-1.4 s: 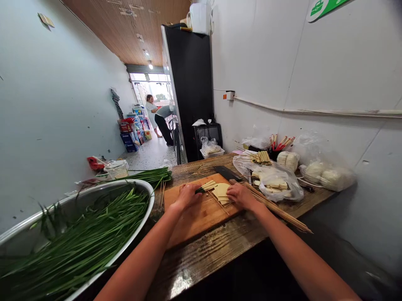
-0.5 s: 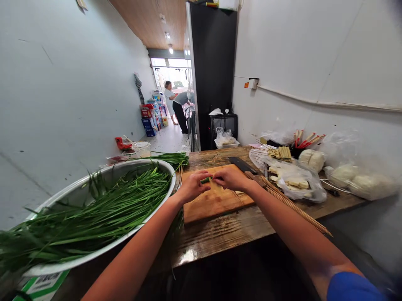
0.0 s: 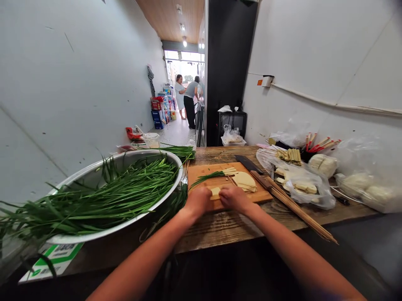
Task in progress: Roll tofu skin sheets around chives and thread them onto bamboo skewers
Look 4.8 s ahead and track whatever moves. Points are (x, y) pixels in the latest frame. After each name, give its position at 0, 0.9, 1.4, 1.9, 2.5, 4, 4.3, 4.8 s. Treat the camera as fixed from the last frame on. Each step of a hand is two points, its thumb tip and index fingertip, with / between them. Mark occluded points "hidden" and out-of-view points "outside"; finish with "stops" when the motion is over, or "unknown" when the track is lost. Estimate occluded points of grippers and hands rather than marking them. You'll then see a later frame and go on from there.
square tofu skin sheet: (215, 193) (206, 199) stops
small bunch of chives: hidden hidden hidden hidden (150, 167) (157, 175) (149, 173) (145, 170)
left hand: (207, 197)/(209, 202) (166, 251)/(180, 243) (108, 218)/(122, 217) (128, 184)/(135, 180) (145, 177)/(144, 185) (141, 167)/(143, 173) (139, 173)/(143, 177) (149, 175)/(151, 180)
right hand: (220, 195)/(221, 198) (214, 196)/(216, 201) (164, 186)/(163, 184) (154, 175)/(156, 179) (163, 170)/(156, 161) (165, 187)/(163, 188) (156, 176)/(156, 179) (147, 170)/(150, 167)

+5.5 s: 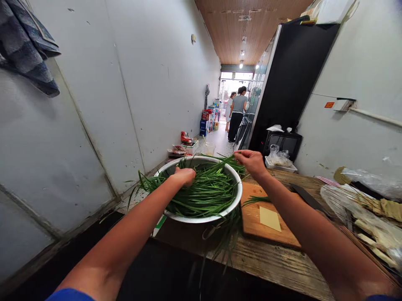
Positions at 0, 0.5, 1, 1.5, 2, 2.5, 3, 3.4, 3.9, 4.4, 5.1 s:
small bunch of chives: (225, 162) (220, 165) (219, 180) (217, 176) (226, 163) (224, 171) (226, 172) (230, 167) (226, 172) (225, 165) (216, 183)
left hand: (197, 182)/(197, 180) (219, 169)/(218, 176) (203, 172)/(201, 178) (204, 170)/(202, 176) (215, 167)/(214, 173) (204, 171)/(199, 177) (220, 174)/(216, 180) (220, 176)/(216, 182) (228, 175)/(222, 182) (216, 168)/(214, 173) (206, 164)/(205, 170)
right hand: (233, 156)/(232, 157) (227, 160)/(227, 161) (226, 182)/(223, 181) (222, 180)/(220, 182) (233, 167)/(231, 164) (230, 175)/(227, 173) (227, 180)/(224, 166) (233, 182)/(232, 165) (228, 177)/(227, 178) (232, 173)/(230, 168) (222, 189)/(220, 190)

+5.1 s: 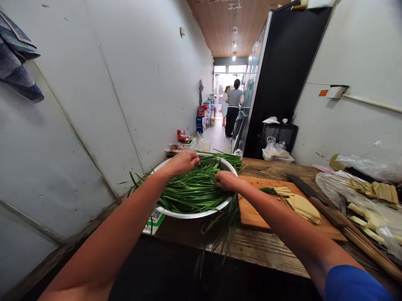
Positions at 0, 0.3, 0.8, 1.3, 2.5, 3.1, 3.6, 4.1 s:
small bunch of chives: (212, 178) (212, 179) (214, 168) (233, 162) (252, 177) (313, 198) (309, 206) (287, 193)
left hand: (199, 160)/(199, 167) (197, 164)/(197, 170) (207, 170)/(206, 176) (213, 170)/(209, 177) (252, 177)/(249, 185) (307, 194)/(297, 197) (308, 204)/(309, 214) (282, 196)/(275, 202)
right hand: (218, 184)/(217, 185) (220, 183)/(218, 185) (223, 170)/(223, 172) (241, 170)/(237, 162) (256, 184)/(252, 178) (318, 200)/(317, 205) (321, 201)/(314, 203) (293, 204)/(289, 195)

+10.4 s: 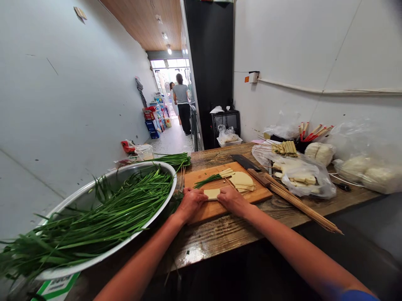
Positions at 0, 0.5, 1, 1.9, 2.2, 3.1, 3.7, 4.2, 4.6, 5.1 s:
left hand: (206, 198)/(209, 203) (205, 197)/(207, 199) (206, 197)/(208, 201) (205, 195)/(207, 195) (206, 193)/(207, 196) (211, 196)/(211, 200) (210, 198)/(212, 200) (209, 196)/(211, 197) (209, 195)/(211, 196) (210, 196)/(209, 202)

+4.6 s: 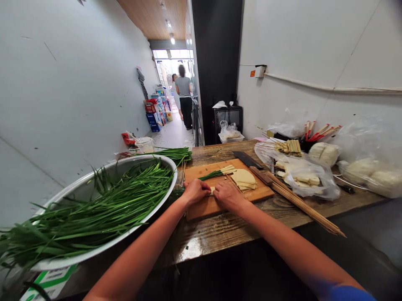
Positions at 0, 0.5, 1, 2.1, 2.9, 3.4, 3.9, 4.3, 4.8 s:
bamboo skewer with tofu-chive rolls: (226, 170) (226, 170) (226, 170) (226, 170) (226, 170) (226, 170) (235, 167) (215, 221) (219, 201)
right hand: (215, 195)/(216, 195) (216, 192)/(219, 195) (216, 189)/(219, 193) (218, 191)/(219, 190) (219, 186)/(219, 188) (229, 177)/(231, 178) (242, 179)/(243, 182) (230, 246)/(229, 252) (225, 223)/(225, 228)

